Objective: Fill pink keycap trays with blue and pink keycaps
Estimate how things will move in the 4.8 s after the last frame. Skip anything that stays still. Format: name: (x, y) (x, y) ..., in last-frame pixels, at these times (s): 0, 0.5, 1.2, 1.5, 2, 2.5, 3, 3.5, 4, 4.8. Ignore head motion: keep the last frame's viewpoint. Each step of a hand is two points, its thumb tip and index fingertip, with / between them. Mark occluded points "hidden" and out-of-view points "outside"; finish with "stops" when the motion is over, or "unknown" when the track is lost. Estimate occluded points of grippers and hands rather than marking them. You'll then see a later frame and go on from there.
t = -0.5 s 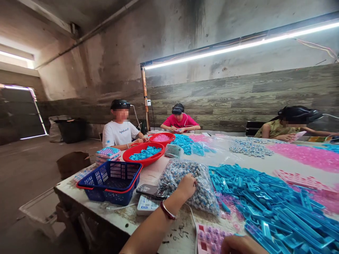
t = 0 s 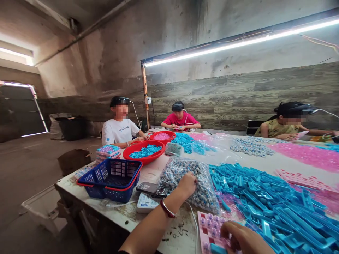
pink keycap tray: hidden (218, 236) (222, 232) (224, 234) (233, 236) (232, 237) (230, 237) (229, 237) stops
left hand: (193, 183)/(197, 184) (194, 184)/(198, 185) (213, 232)/(218, 232) (214, 234)/(220, 232) (214, 233)/(215, 234) (212, 233)/(214, 236) (208, 232)/(213, 238) (210, 230)/(213, 241) (211, 228)/(212, 240) (203, 222)/(210, 227)

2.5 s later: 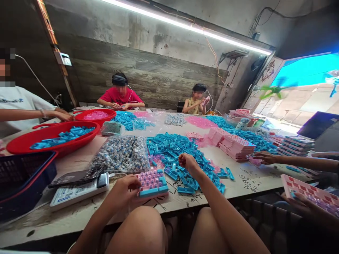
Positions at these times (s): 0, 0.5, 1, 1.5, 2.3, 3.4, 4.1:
left hand: (139, 189)/(141, 190) (136, 190)/(140, 192) (140, 187)/(141, 194) (140, 186)/(141, 193) (134, 185)/(139, 186) (120, 167)/(120, 159) (133, 171)/(135, 171)
right hand: (183, 160)/(181, 159) (184, 159)/(182, 158) (184, 159)/(182, 159) (187, 158)/(183, 158) (184, 156)/(183, 156) (189, 157)/(186, 152) (190, 152)/(189, 155)

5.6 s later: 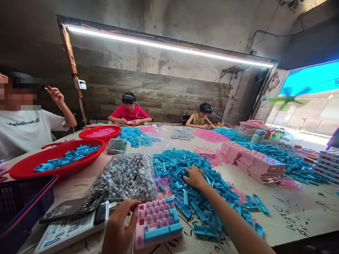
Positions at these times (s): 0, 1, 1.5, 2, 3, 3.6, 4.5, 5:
pink keycap tray: (157, 221) (145, 218) (145, 218) (145, 218) (147, 223) (148, 224) (149, 222) (150, 223)
blue keycap: hidden hidden hidden (160, 193) (144, 229) (144, 230) (144, 232) (143, 234)
left hand: (136, 209)/(139, 206) (147, 179)/(151, 173) (159, 186)/(161, 174) (157, 196)/(158, 193) (139, 232)/(150, 226) (136, 233)/(148, 228) (140, 246)/(147, 229) (139, 246)/(148, 228)

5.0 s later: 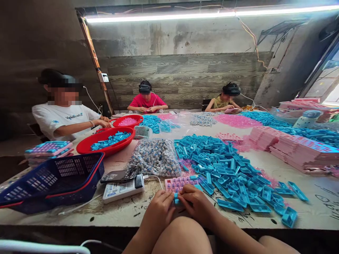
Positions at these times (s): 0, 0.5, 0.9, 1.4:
left hand: (171, 205)/(176, 195) (174, 206)/(178, 203) (156, 167)/(159, 165) (155, 169)/(161, 167)
right hand: (179, 195)/(180, 206) (178, 196)/(180, 205) (182, 190)/(182, 198) (211, 210)/(215, 224)

